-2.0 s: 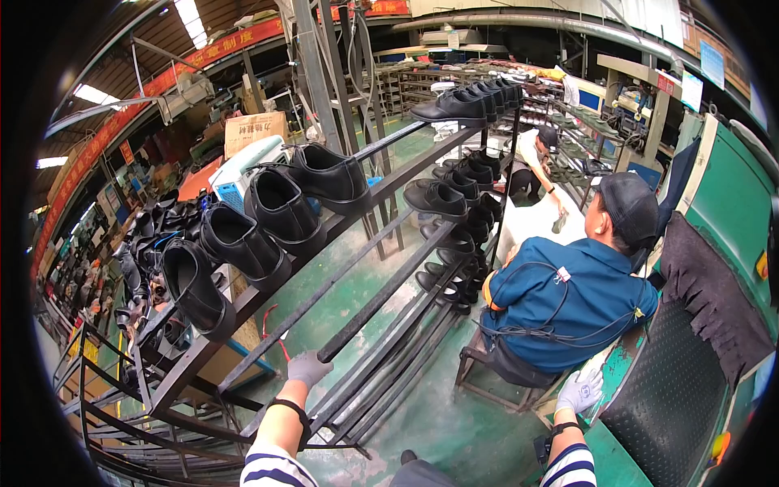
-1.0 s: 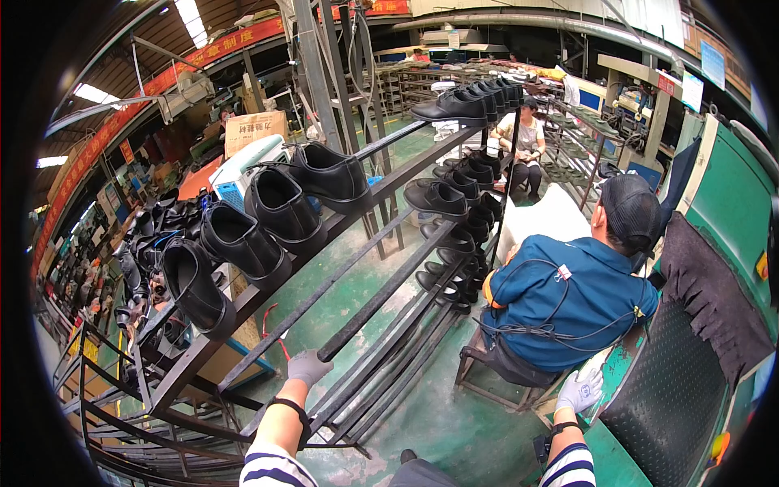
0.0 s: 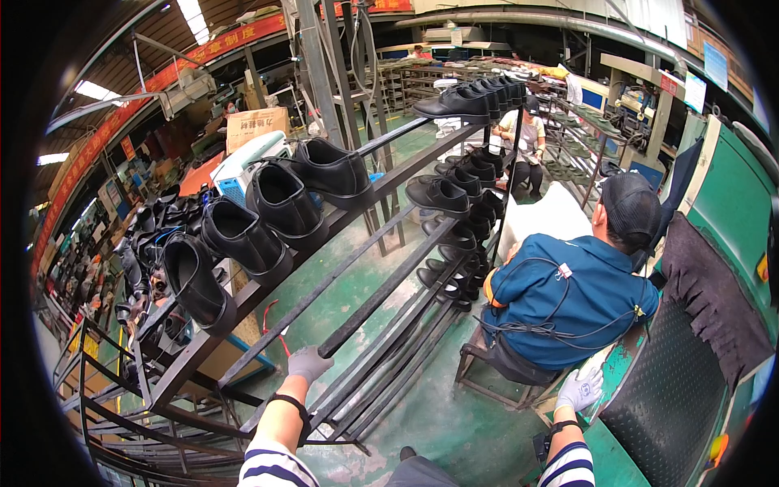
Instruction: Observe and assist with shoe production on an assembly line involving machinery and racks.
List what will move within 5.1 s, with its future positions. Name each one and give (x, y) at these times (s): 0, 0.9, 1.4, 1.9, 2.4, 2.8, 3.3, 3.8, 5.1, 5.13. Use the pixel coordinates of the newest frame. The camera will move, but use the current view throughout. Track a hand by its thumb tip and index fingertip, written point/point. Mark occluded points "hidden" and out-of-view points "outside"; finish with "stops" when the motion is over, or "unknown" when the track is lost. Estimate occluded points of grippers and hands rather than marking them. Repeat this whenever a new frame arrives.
left hand: (331, 363)/(318, 357) (326, 361)/(315, 353) (326, 362)/(315, 356) (327, 362)/(316, 355) (341, 357)/(329, 349) (317, 364)/(306, 356) (317, 357)/(308, 351) (325, 358)/(314, 351) (324, 365)/(312, 357) (323, 365)/(312, 357)

